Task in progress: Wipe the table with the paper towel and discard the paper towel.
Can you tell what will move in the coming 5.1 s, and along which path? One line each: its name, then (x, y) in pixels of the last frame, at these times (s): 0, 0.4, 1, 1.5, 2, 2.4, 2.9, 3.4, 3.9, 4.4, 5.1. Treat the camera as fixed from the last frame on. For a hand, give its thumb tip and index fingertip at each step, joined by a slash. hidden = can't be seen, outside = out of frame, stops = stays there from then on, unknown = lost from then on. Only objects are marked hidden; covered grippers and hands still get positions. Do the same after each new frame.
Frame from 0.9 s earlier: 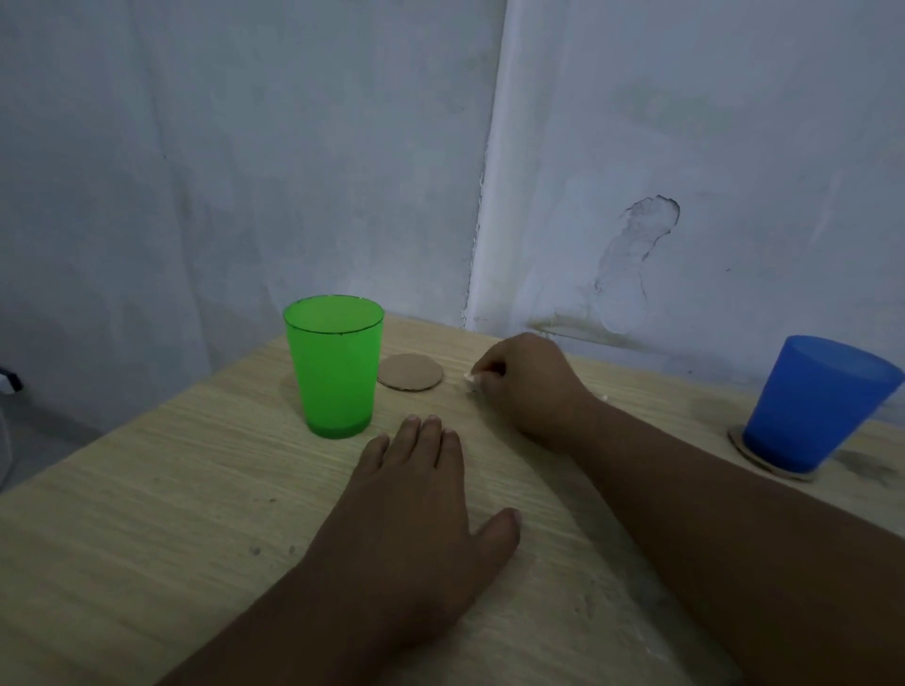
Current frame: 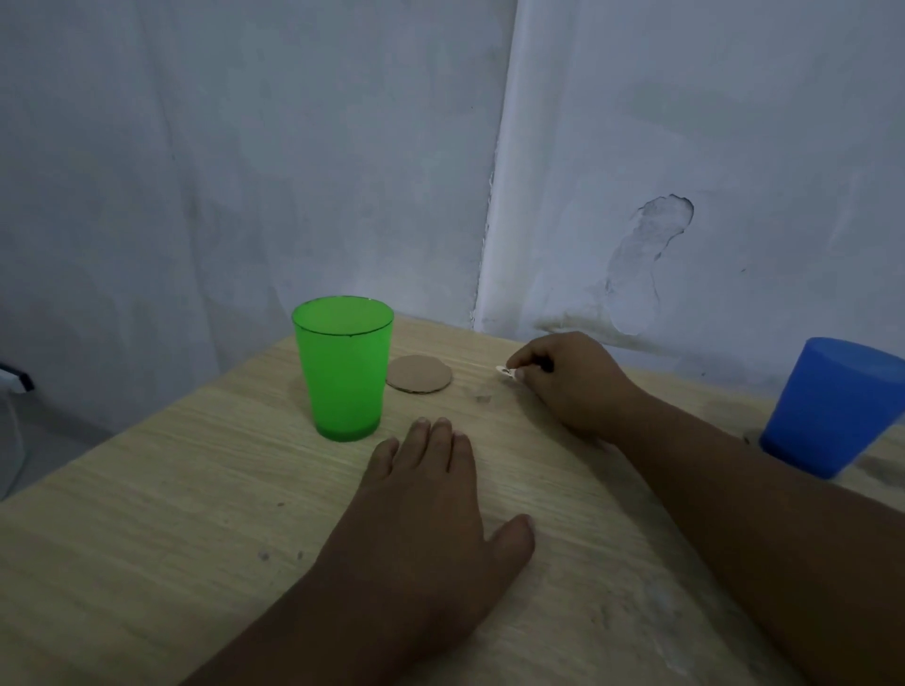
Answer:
crumpled white paper towel: (506, 372) (483, 389) (494, 382) (474, 374) (481, 387) (532, 371) (478, 409) (474, 396) (462, 372) (485, 362) (585, 410)
left hand: (525, 504)/(466, 409) (526, 505)/(467, 409) (526, 505)/(466, 408) (529, 506)/(468, 406) (526, 504)/(467, 408) (526, 505)/(467, 409) (527, 505)/(466, 410) (526, 507)/(465, 412) (525, 507)/(465, 411) (528, 506)/(467, 410) (524, 479)/(498, 428)
right hand: (519, 366)/(506, 365) (495, 383)/(482, 384) (506, 377)/(493, 377) (488, 369)/(474, 370) (494, 381)/(481, 380) (541, 367)/(529, 369) (492, 399)/(479, 400) (486, 391)/(471, 391) (478, 367)/(474, 374) (499, 359)/(487, 362) (588, 414)/(572, 404)

